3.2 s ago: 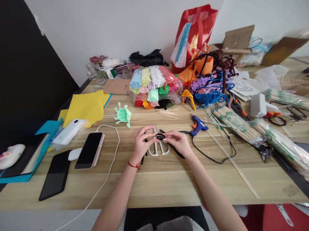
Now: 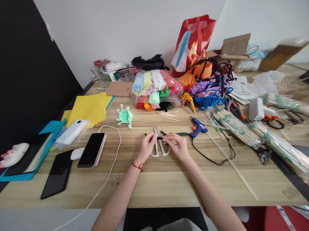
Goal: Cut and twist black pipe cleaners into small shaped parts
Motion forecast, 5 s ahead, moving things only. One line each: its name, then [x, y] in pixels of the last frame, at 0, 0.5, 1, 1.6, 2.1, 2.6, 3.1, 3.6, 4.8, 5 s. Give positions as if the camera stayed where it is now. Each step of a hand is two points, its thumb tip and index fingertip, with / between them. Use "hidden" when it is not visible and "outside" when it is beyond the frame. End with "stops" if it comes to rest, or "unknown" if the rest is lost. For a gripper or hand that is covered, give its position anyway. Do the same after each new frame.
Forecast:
black pipe cleaner: [160, 138] [160, 138] [161, 138] [161, 136] [160, 135] [162, 136] [161, 137] [164, 137] [147, 146] [148, 147]
green-handled wire cutters: [173, 133] [173, 133] [173, 133] [173, 133] [173, 133] [173, 133] [173, 133] [173, 133] [173, 131] [183, 130]
left hand: [157, 136]/[155, 142] [158, 136]/[156, 142] [158, 136]/[157, 141] [160, 137]/[159, 137] [160, 138]/[158, 136] [159, 138]/[159, 134] [159, 139]/[158, 137] [161, 140]/[160, 140] [151, 131]/[154, 131] [151, 131]/[155, 131]
right hand: [165, 141]/[163, 140] [165, 140]/[165, 140] [165, 140]/[166, 141] [165, 139]/[166, 139] [163, 140]/[163, 139] [165, 138]/[166, 137] [164, 140]/[164, 138] [167, 135]/[167, 134] [173, 141]/[174, 127] [176, 138]/[175, 129]

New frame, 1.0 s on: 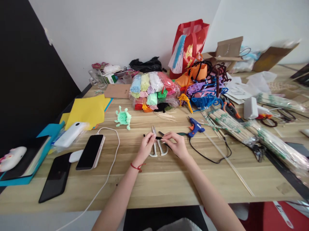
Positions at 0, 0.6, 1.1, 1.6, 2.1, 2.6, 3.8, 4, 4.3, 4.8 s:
black pipe cleaner: [158, 138] [159, 136] [158, 136] [160, 136] [159, 137] [162, 137] [146, 146] [146, 147] [146, 151] [152, 131]
green-handled wire cutters: [171, 133] [171, 133] [171, 133] [171, 133] [171, 133] [171, 133] [170, 131] [179, 129] [173, 133] [176, 131]
left hand: [156, 136]/[155, 141] [158, 138]/[157, 138] [158, 139]/[156, 136] [157, 138]/[157, 135] [157, 139]/[156, 138] [159, 140]/[158, 141] [149, 132]/[152, 132] [149, 132]/[153, 132] [151, 133]/[155, 133] [151, 133]/[154, 137]
right hand: [163, 140]/[164, 141] [163, 139]/[164, 139] [161, 140]/[161, 139] [163, 138]/[163, 137] [161, 140]/[162, 139] [165, 136]/[165, 135] [171, 141]/[171, 128] [173, 138]/[172, 129] [168, 137]/[167, 130] [173, 136]/[170, 138]

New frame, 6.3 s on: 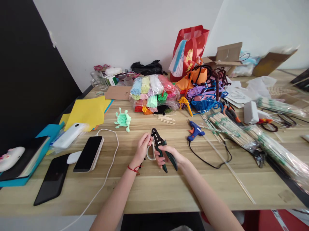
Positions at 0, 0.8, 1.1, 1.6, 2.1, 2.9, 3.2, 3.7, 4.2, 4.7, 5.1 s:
black pipe cleaner: [152, 135] hidden hidden hidden hidden [145, 153] stops
short black pipe cleaner bits: hidden hidden hidden hidden hidden [153, 135] [143, 132] [137, 135] stops
green-handled wire cutters: [160, 143] [161, 142] [161, 143] [160, 142] [160, 142] [177, 134] [168, 135] stops
left hand: [151, 136]/[151, 142] [153, 138]/[154, 143] [153, 137]/[153, 143] [153, 137]/[153, 143] [153, 137]/[153, 143] [150, 136]/[151, 142] [141, 133]/[142, 138] [140, 137]/[138, 135] [143, 162]/[146, 142] [143, 162]/[145, 144] [144, 162]/[144, 145]
right hand: [159, 147]/[159, 155] [164, 144]/[159, 152] [162, 146]/[158, 153] [161, 146]/[158, 154] [161, 146]/[159, 154] [173, 137]/[170, 133] [166, 142]/[172, 128] [167, 142]/[172, 129] [168, 139]/[175, 129] [168, 138]/[172, 130] [168, 139]/[171, 130]

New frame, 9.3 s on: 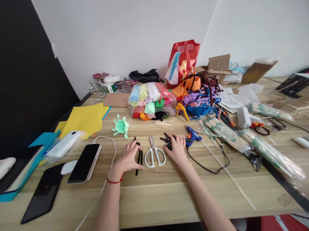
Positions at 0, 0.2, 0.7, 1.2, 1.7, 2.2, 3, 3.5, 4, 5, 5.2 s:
black pipe cleaner: [141, 157] [141, 157] [143, 157] [146, 152] [155, 152] [155, 147] [158, 147] [157, 147] [157, 150] [156, 148] [156, 148]
left hand: [141, 168]/[141, 152] [141, 168]/[141, 153] [142, 168]/[142, 152] [149, 160]/[148, 147] [156, 155]/[155, 147] [154, 149]/[153, 146] [154, 148]/[153, 146] [155, 149]/[153, 146] [156, 151]/[155, 150] [154, 147]/[154, 151] [155, 146]/[154, 150]
right hand: [167, 145]/[168, 136] [166, 145]/[169, 136] [167, 145]/[169, 136] [164, 145]/[164, 138] [157, 156]/[153, 151] [159, 150]/[158, 146] [159, 150]/[159, 146] stops

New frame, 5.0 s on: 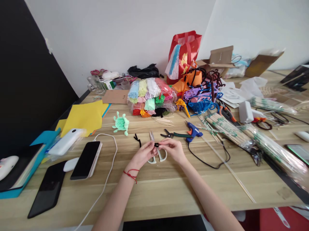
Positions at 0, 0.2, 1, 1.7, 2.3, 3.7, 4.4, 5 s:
left hand: [155, 144]/[155, 148] [156, 143]/[155, 147] [156, 143]/[155, 148] [155, 142]/[158, 147] [155, 143]/[155, 148] [144, 138]/[145, 148] [114, 135]/[122, 143] [134, 133]/[136, 141]

